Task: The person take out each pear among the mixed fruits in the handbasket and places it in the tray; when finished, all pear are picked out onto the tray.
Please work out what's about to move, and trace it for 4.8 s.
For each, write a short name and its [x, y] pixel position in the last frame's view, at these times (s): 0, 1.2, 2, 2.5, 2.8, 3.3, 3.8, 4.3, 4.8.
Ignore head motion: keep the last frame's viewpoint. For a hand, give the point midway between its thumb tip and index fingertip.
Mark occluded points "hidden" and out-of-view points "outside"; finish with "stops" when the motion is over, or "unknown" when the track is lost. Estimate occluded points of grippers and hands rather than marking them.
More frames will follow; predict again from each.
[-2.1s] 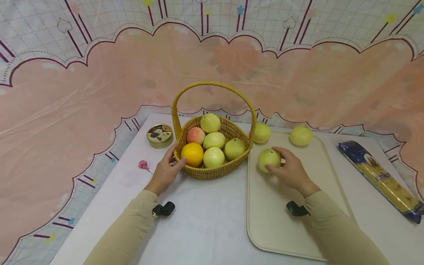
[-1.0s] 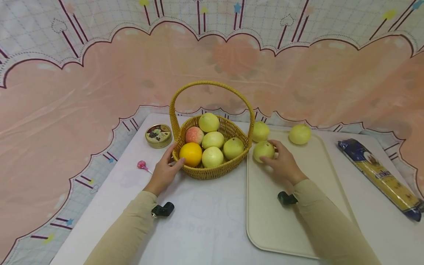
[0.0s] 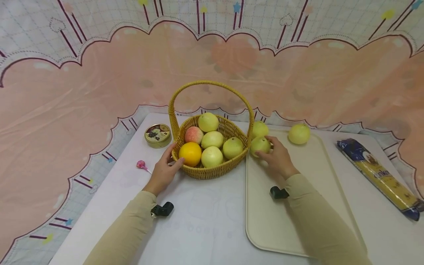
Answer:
right hand: [257, 144] [264, 147] [243, 147] [226, 145] [223, 142] stops

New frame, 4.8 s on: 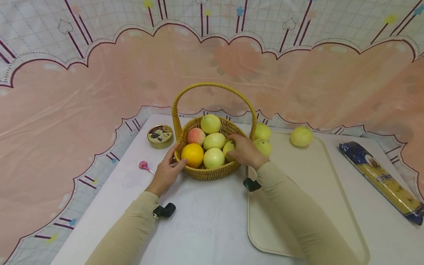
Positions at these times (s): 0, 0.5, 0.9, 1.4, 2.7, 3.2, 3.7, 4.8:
yellow-green pear: [231, 150] [231, 150] [231, 150] [231, 151] [238, 151] [240, 152] [244, 153] [296, 159]
right hand: [224, 144] [223, 146] [222, 147] [223, 147] [231, 147] [234, 147] [239, 149] [293, 155]

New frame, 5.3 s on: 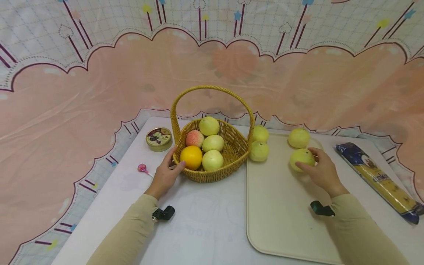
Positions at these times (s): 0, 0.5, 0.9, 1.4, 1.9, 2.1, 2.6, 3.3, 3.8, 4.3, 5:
yellow-green pear: [301, 160] [301, 159] [302, 156] [303, 154] stops
right hand: [298, 155] [297, 152] [299, 151] [305, 151] [306, 150] [307, 151] [305, 151] [301, 146] [281, 149] [257, 151] [224, 156]

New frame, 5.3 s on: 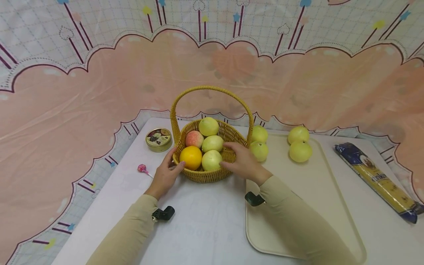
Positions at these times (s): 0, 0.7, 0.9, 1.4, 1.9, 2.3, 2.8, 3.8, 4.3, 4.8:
pale green pear: [211, 161] [211, 161] [212, 161] [211, 161] [211, 161] [211, 161] [211, 159] [212, 151] [215, 152] [225, 155]
right hand: [217, 153] [210, 154] [208, 155] [206, 157] [205, 157] [204, 158] [205, 156] [208, 147] [211, 147] [220, 151]

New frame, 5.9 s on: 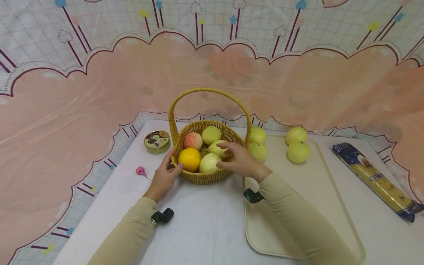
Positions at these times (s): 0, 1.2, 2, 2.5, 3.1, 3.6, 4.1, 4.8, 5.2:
pale green pear: [210, 164] [209, 165] [208, 165] [208, 165] [209, 164] [211, 159] [220, 157] [230, 160] [236, 162]
right hand: [213, 156] [203, 157] [204, 159] [202, 161] [202, 159] [206, 153] [214, 152] [225, 158] [231, 160]

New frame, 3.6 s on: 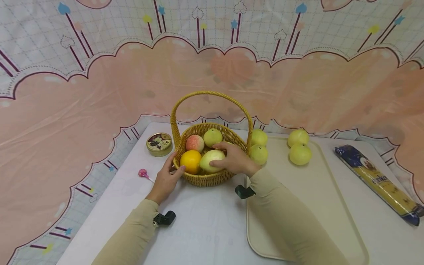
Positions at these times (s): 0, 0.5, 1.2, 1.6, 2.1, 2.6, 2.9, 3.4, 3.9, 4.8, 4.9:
pale green pear: [213, 161] [222, 159] [231, 162] [237, 164] [243, 169] [246, 171] [253, 171] [259, 172] stops
right hand: [207, 155] [216, 154] [227, 160] [233, 163] [238, 167] [242, 169] [249, 170] [256, 171] stops

